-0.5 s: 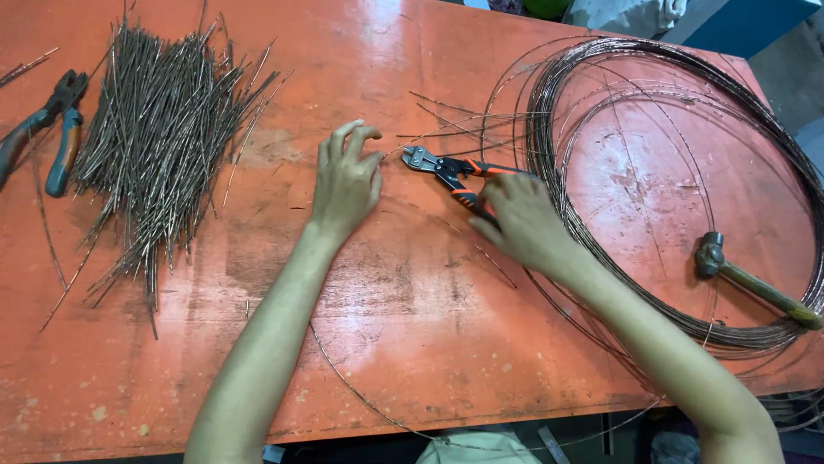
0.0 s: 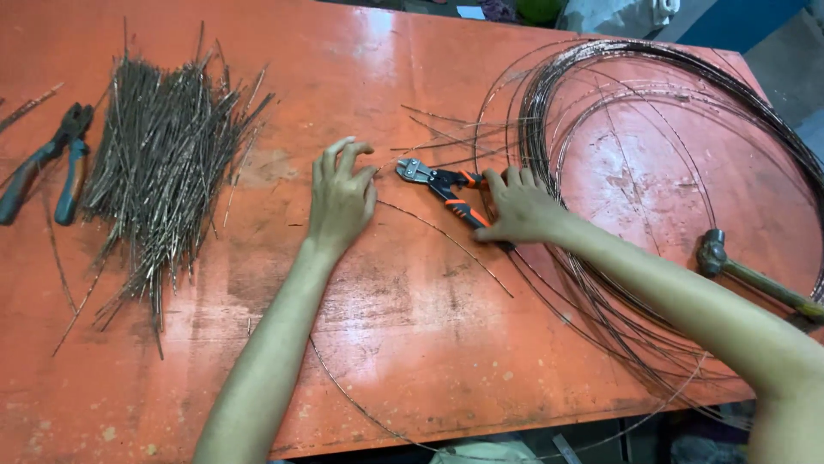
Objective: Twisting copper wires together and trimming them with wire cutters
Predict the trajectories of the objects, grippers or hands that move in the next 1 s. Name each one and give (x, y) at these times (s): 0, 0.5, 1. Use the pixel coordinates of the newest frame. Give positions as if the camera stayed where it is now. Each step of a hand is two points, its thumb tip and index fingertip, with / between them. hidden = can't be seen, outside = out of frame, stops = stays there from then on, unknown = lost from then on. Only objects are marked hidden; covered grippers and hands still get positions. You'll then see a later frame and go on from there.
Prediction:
right hand: (470, 241)/(486, 173) (459, 224)/(493, 199) (470, 227)/(456, 216)

